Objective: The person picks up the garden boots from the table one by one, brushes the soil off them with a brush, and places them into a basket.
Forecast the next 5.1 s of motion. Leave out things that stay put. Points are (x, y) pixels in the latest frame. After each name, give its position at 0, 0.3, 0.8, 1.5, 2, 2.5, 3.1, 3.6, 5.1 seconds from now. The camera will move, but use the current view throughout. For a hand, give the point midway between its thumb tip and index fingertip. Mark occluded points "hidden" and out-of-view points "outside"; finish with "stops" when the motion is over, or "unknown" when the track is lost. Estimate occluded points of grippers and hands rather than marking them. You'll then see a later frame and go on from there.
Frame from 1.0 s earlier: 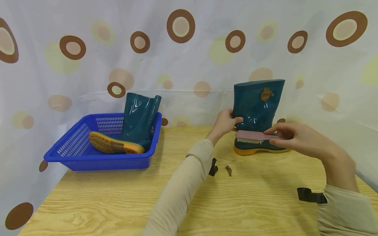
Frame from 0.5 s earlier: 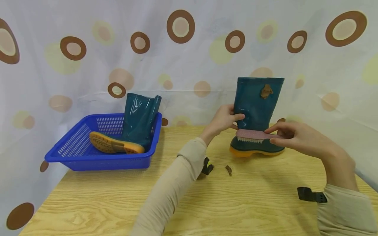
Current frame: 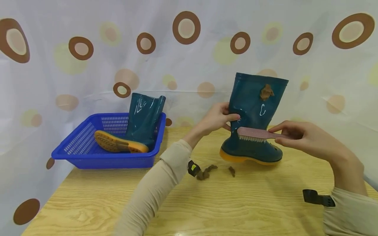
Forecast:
teal rubber boot with yellow sole: (254, 120) (245, 122) (222, 139) (205, 158) (200, 160) stops
pink scrub brush: (264, 135) (260, 138) (255, 147) (248, 147) (245, 137) (240, 129) (231, 133) (230, 138) (230, 138)
left hand: (242, 114) (228, 116) (204, 133) (186, 148) (182, 151) stops
right hand: (273, 137) (270, 139) (261, 146) (254, 147) (253, 140) (247, 135) (238, 137) (234, 142) (235, 142)

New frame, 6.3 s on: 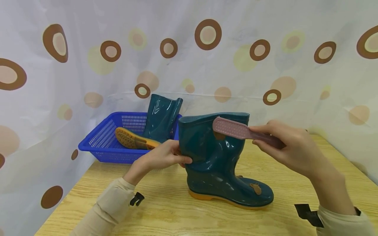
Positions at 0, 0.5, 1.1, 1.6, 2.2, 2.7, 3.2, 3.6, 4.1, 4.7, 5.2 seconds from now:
pink scrub brush: (249, 133) (246, 140) (256, 133) (249, 140) (255, 138) (252, 135) (252, 141) (257, 132) (248, 140) (257, 140) (253, 133)
right hand: (254, 138) (252, 146) (261, 140) (253, 145) (259, 143) (256, 140) (258, 145) (263, 138) (252, 144) (260, 145) (259, 139)

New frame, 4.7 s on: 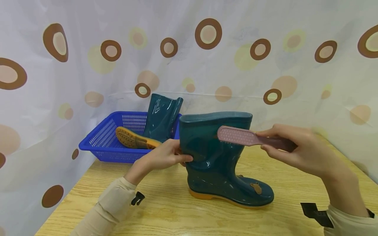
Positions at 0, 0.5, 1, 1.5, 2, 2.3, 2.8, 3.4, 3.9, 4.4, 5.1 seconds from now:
pink scrub brush: (257, 139) (253, 132) (250, 138) (258, 135) (250, 134) (249, 139) (254, 139) (251, 136) (251, 142) (259, 130) (252, 138)

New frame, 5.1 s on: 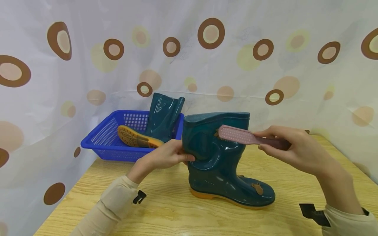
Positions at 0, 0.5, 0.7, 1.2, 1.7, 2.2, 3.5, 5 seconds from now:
pink scrub brush: (254, 138) (260, 142) (264, 134) (253, 132) (251, 138) (256, 143) (246, 137) (264, 130)
left hand: (201, 154) (201, 152) (201, 152) (200, 156) (200, 156) (201, 153) (200, 157) (203, 131)
right hand: (260, 144) (265, 146) (268, 140) (259, 138) (256, 143) (262, 148) (251, 142) (268, 137)

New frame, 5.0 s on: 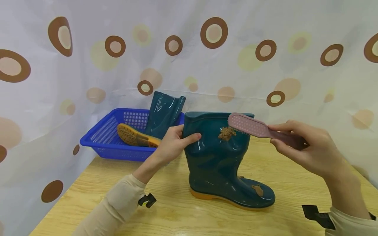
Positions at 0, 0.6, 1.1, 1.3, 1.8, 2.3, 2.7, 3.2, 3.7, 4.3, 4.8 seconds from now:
teal rubber boot with yellow sole: (219, 161) (218, 163) (218, 163) (218, 163) (218, 162) (218, 162) (218, 162) (218, 162) (218, 163) (217, 161) (208, 156)
pink scrub brush: (267, 131) (250, 140) (271, 144) (272, 140) (256, 140) (252, 162) (260, 161) (264, 140) (247, 149) (265, 151) (265, 156)
left hand: (204, 131) (204, 134) (204, 134) (204, 134) (204, 134) (203, 133) (203, 133) (203, 133) (203, 134) (201, 131) (194, 124)
right hand: (271, 139) (255, 145) (274, 149) (276, 145) (262, 145) (260, 163) (268, 161) (270, 144) (254, 154) (270, 153) (270, 156)

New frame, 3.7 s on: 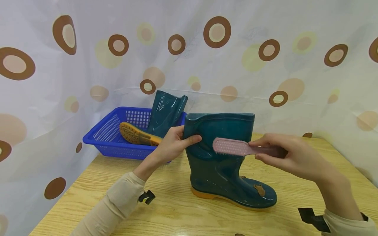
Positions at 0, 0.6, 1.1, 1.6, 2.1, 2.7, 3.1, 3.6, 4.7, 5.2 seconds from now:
teal rubber boot with yellow sole: (220, 162) (219, 160) (210, 155) (201, 146) (192, 136) (195, 141) (198, 147) (198, 148) (199, 150) (199, 151)
pink scrub brush: (249, 149) (267, 151) (268, 156) (253, 158) (248, 155) (258, 165) (248, 164) (244, 170) (243, 169) (251, 173)
left hand: (205, 133) (204, 130) (197, 124) (191, 117) (180, 109) (184, 112) (189, 118) (190, 118) (191, 123) (191, 124)
right hand: (256, 153) (273, 153) (273, 156) (259, 158) (253, 157) (264, 164) (253, 163) (251, 169) (250, 168) (257, 171)

